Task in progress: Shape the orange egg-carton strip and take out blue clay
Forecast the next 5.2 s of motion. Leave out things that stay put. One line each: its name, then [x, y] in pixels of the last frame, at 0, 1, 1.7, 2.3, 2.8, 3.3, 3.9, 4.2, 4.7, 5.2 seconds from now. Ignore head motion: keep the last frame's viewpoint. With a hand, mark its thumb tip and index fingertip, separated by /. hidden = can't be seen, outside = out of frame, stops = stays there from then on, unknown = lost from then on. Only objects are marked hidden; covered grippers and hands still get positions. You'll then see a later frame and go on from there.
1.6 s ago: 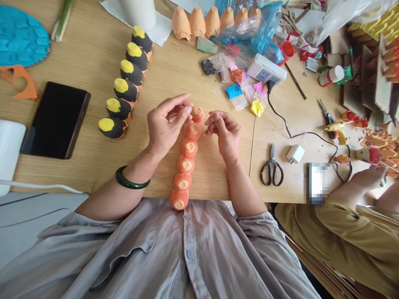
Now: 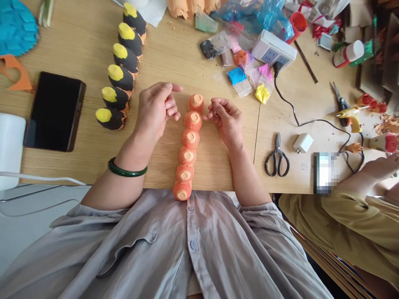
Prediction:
left hand: [172, 87]/[181, 89] [193, 108]/[195, 106] [202, 107]/[200, 106] [204, 108]/[201, 108] [202, 110]/[201, 109] [201, 110]/[200, 110] [205, 112]/[200, 112] [211, 109]/[200, 111] [207, 106]/[201, 108] [194, 94]/[193, 106]
right hand: [214, 97]/[211, 103] [214, 98]/[214, 100] [208, 107]/[204, 108] [206, 108]/[202, 108] [214, 104]/[208, 96] [210, 104]/[205, 105] [206, 108]/[201, 108] [206, 108]/[201, 108] [210, 97]/[205, 104] [216, 94]/[209, 101]

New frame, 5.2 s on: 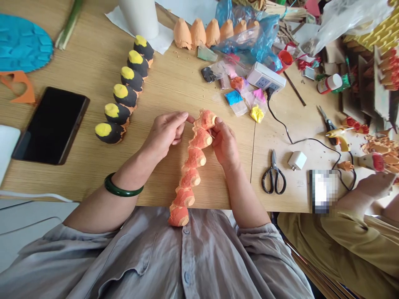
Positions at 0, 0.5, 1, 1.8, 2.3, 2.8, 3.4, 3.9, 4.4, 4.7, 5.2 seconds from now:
orange clay-covered egg-carton strip: [193, 168] [189, 169] [187, 170] [185, 172] [185, 172] [181, 173] [183, 173] [182, 174] [185, 174] [186, 174] [188, 172]
left hand: [193, 114]/[192, 124] [207, 119]/[197, 127] [210, 124]/[199, 129] [205, 127]/[200, 127] [203, 122]/[198, 129] [199, 119]/[193, 129] [198, 117]/[188, 130] [196, 112]/[190, 128] [203, 122]/[198, 129] [206, 127]/[201, 127] [203, 120]/[198, 130]
right hand: [214, 114]/[207, 119] [209, 116]/[206, 122] [208, 119]/[201, 117] [205, 121]/[201, 117] [204, 121]/[201, 116] [197, 125]/[197, 118] [199, 123]/[199, 117] [196, 124]/[197, 118] [203, 119]/[200, 126] [203, 119]/[202, 128] [205, 116]/[202, 126]

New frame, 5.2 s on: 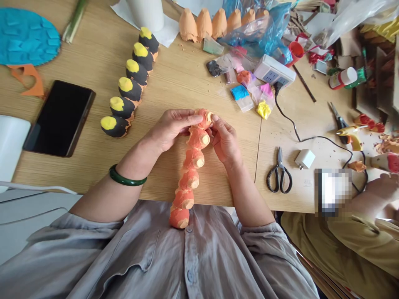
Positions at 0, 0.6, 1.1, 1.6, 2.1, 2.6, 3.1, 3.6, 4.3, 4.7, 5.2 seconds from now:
left hand: [208, 114]/[203, 125] [210, 112]/[193, 128] [208, 109]/[197, 123] unknown
right hand: [210, 110]/[206, 121] [197, 125]/[201, 110] [201, 128]/[199, 114] [212, 115]/[206, 115] [213, 116]/[208, 113] [214, 116]/[208, 115] [211, 119]/[205, 114] [221, 114]/[208, 111] [221, 121]/[206, 113] [221, 116]/[202, 105] [226, 117]/[205, 116]

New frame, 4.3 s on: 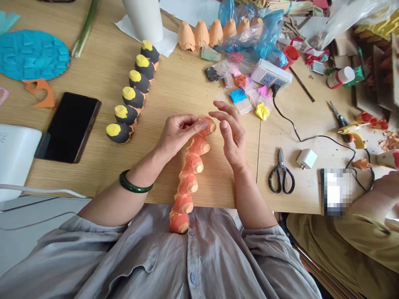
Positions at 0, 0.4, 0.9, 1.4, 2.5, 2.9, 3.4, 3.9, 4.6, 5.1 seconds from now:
orange clay-covered egg-carton strip: [191, 174] [191, 174] [190, 174] [190, 174] [186, 172] [186, 174] [192, 166] [194, 167] [181, 172] [184, 167]
small lump of orange clay: hidden hidden hidden hidden hidden hidden [178, 121] [184, 121] [188, 114] [190, 109]
left hand: [216, 120]/[198, 134] [215, 123]/[203, 132] [212, 124]/[202, 131] [209, 123]/[200, 130] [202, 111]/[200, 125] [196, 121]/[197, 125] [188, 105]/[187, 110] [193, 110]/[193, 114] unknown
right hand: [219, 124]/[205, 117] [219, 119]/[200, 110] [224, 120]/[204, 120] [215, 127]/[203, 120] [194, 130]/[195, 114] [191, 136]/[190, 117] [204, 123]/[207, 107] [201, 125]/[209, 102] [192, 131]/[195, 107] [207, 124]/[204, 109]

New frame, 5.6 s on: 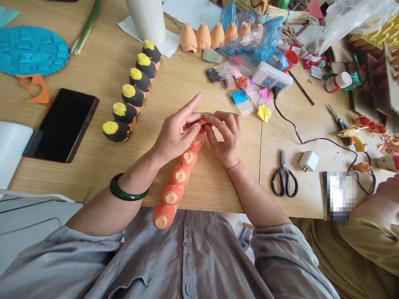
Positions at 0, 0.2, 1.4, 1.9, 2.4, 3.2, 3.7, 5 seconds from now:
orange clay-covered egg-carton strip: [184, 167] [184, 167] [184, 167] [184, 167] [184, 167] [184, 167] [192, 171] [195, 176]
left hand: [204, 125]/[205, 96] [206, 120]/[208, 104] [212, 118]/[207, 122] [201, 112]/[202, 109] [197, 107]/[195, 109] unknown
right hand: [207, 124]/[200, 116] [207, 124]/[201, 121] [207, 124]/[205, 131] [221, 116]/[209, 115] [222, 115]/[213, 111] [215, 117]/[213, 118] [217, 116]/[213, 118] [209, 116]/[211, 126]

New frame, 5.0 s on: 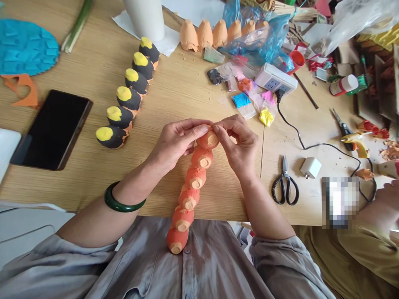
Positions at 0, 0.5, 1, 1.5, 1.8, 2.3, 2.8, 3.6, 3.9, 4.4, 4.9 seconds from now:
left hand: [214, 124]/[212, 128] [211, 125]/[208, 128] [202, 123]/[198, 121] [203, 123]/[199, 123] [201, 129]/[200, 121] [198, 127]/[205, 117] [202, 130]/[205, 130] [207, 129]/[209, 122] [210, 131]/[211, 122] [209, 131]/[215, 119] [212, 131]/[211, 112]
right hand: [209, 125]/[211, 133] [212, 128]/[204, 138] [205, 126]/[198, 125] [204, 129]/[200, 125] [205, 131]/[200, 129] [209, 129]/[200, 123] [200, 131]/[198, 116] [215, 121]/[202, 113] [210, 127]/[205, 112] [210, 130]/[206, 108] [206, 129]/[205, 105]

